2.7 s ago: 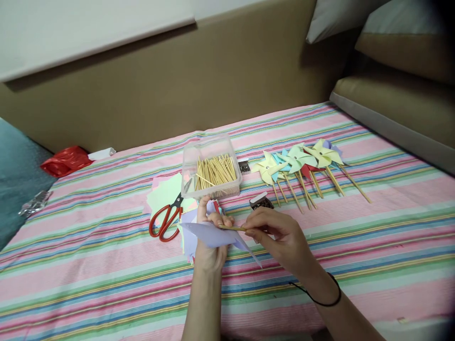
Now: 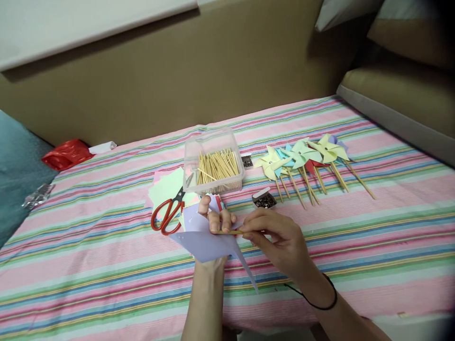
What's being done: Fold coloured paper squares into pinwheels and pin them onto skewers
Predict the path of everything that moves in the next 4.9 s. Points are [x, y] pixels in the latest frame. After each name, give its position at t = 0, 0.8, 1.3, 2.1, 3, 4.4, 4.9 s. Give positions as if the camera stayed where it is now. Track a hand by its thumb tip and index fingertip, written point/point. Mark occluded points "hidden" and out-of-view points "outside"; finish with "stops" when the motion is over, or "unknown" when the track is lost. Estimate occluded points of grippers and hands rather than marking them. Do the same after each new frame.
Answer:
purple pinwheel on a skewer: [215, 245] [215, 246] [218, 230] [226, 200] [229, 200] [235, 205] [240, 218]
left hand: [203, 215]/[206, 205] [201, 210]/[206, 202] [217, 215]/[206, 195] [226, 202]/[205, 194] [230, 204]/[215, 198] [227, 205]/[227, 201] [236, 221]/[234, 215]
right hand: [245, 232]/[240, 236] [244, 234]/[239, 237] [243, 230]/[239, 233] [239, 224]/[241, 230] [243, 223]/[243, 229] [257, 218]/[252, 217] [262, 219]/[253, 219]

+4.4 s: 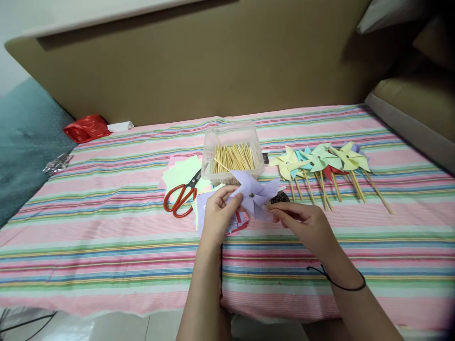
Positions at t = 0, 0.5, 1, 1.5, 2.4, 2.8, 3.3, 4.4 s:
purple pinwheel on a skewer: [252, 195] [258, 208] [246, 220] [261, 187] [250, 190] [246, 184] [248, 178] [250, 177]
left hand: [246, 194]/[244, 190] [255, 210]/[254, 203] [258, 215]/[253, 213] [247, 199]/[243, 182] [244, 192]/[241, 191] [241, 190]/[236, 186] [249, 189]/[245, 187] [243, 187]/[239, 183]
right hand: [273, 211]/[267, 210] [279, 212]/[270, 211] [283, 210]/[273, 209] [284, 206]/[278, 207] [278, 206]/[271, 202] [274, 218]/[268, 214] [263, 220]/[261, 217] [269, 217]/[267, 212]

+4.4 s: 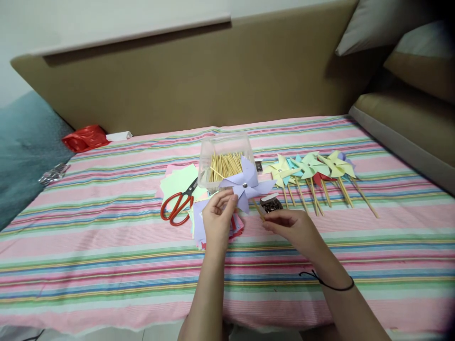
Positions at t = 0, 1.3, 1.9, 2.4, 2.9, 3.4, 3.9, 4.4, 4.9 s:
purple pinwheel on a skewer: [245, 186] [239, 192] [236, 194] [237, 198] [239, 204] [236, 196] [235, 198] [243, 184] [242, 186]
left hand: [237, 195]/[234, 192] [237, 196]/[218, 186] [237, 196]/[221, 186] [238, 198]/[223, 186] [237, 200]/[225, 187] [236, 196]/[229, 191] [234, 199]/[227, 192] [228, 192]/[227, 191] [228, 192]/[229, 195]
right hand: [263, 223]/[261, 219] [262, 227]/[260, 224] [258, 229]/[256, 227] [259, 225]/[255, 223] [260, 225]/[255, 223] [259, 226]/[255, 225] [256, 232]/[254, 231] [262, 223]/[259, 219] [261, 223]/[260, 220]

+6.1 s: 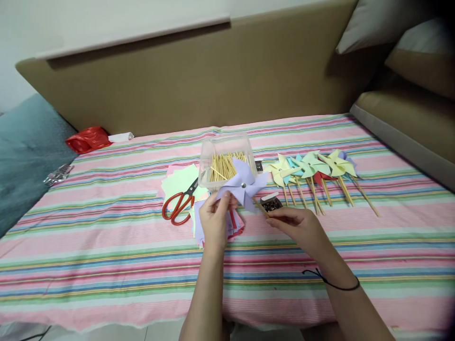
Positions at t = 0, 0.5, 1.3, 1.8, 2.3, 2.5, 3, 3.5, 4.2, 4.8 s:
purple pinwheel on a skewer: [244, 186] [248, 180] [317, 155] [308, 157] stops
purple paper square with diagonal cuts: [200, 223] [200, 223] [200, 223] [200, 223] [200, 223] [200, 223] [200, 223] [211, 225] [210, 220] [255, 202]
small white labelled box: [210, 210] [210, 210] [210, 210] [210, 210] [210, 210] [211, 214] [209, 212] [208, 211] [189, 206] [211, 211]
left hand: [230, 193]/[233, 195] [251, 198]/[251, 202] [254, 201]/[255, 201] [249, 199]/[249, 198] [205, 194]/[206, 195] [209, 200]/[201, 197] [220, 216]/[212, 206] [219, 215]/[214, 209] [197, 204]/[194, 199] [219, 217]/[214, 206]
right hand: [267, 220]/[265, 215] [270, 216]/[268, 211] [316, 186]/[315, 187] [328, 186]/[327, 186] [312, 190]/[312, 186] [287, 197]/[287, 194] [236, 221]/[232, 219] [226, 221]/[229, 222] [234, 214]/[243, 228] [284, 200]/[285, 216]

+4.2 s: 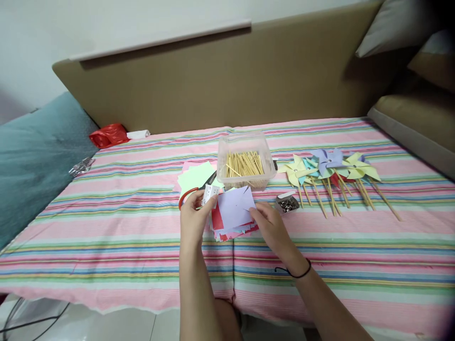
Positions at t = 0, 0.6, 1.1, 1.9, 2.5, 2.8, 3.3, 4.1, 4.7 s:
purple paper square with diagonal cuts: [236, 207] [282, 191] [280, 193] [269, 190] [272, 197] [270, 197] [263, 193] [270, 195] [264, 199]
small white labelled box: [210, 196] [228, 204] [222, 207] stops
left hand: [217, 196]/[212, 191] [236, 211]/[231, 200] [251, 189]/[241, 182] [260, 196]/[243, 179] [249, 185]/[252, 183] [263, 197]/[256, 186] [258, 193]/[249, 185] [256, 188]/[257, 185] [254, 189]/[257, 187]
right hand: [252, 208]/[261, 221] [304, 195]/[305, 210] [299, 198]/[295, 212] [284, 197]/[286, 184] [292, 204]/[284, 212] [289, 205]/[281, 212] [289, 192]/[285, 179] [295, 189]/[295, 182] [272, 201]/[275, 205]

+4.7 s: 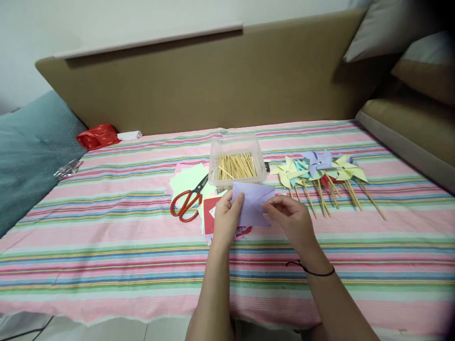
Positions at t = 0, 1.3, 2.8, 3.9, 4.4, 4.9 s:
left hand: [245, 193]/[248, 191] [251, 196]/[248, 190] [251, 197]/[244, 191] [246, 194]/[245, 193] [255, 200]/[250, 193] [256, 200]/[251, 194]
right hand: [263, 205]/[266, 208] [265, 204]/[262, 200] [278, 201]/[272, 200] [276, 205]/[271, 200] [272, 204]/[269, 208] [275, 202]/[272, 204]

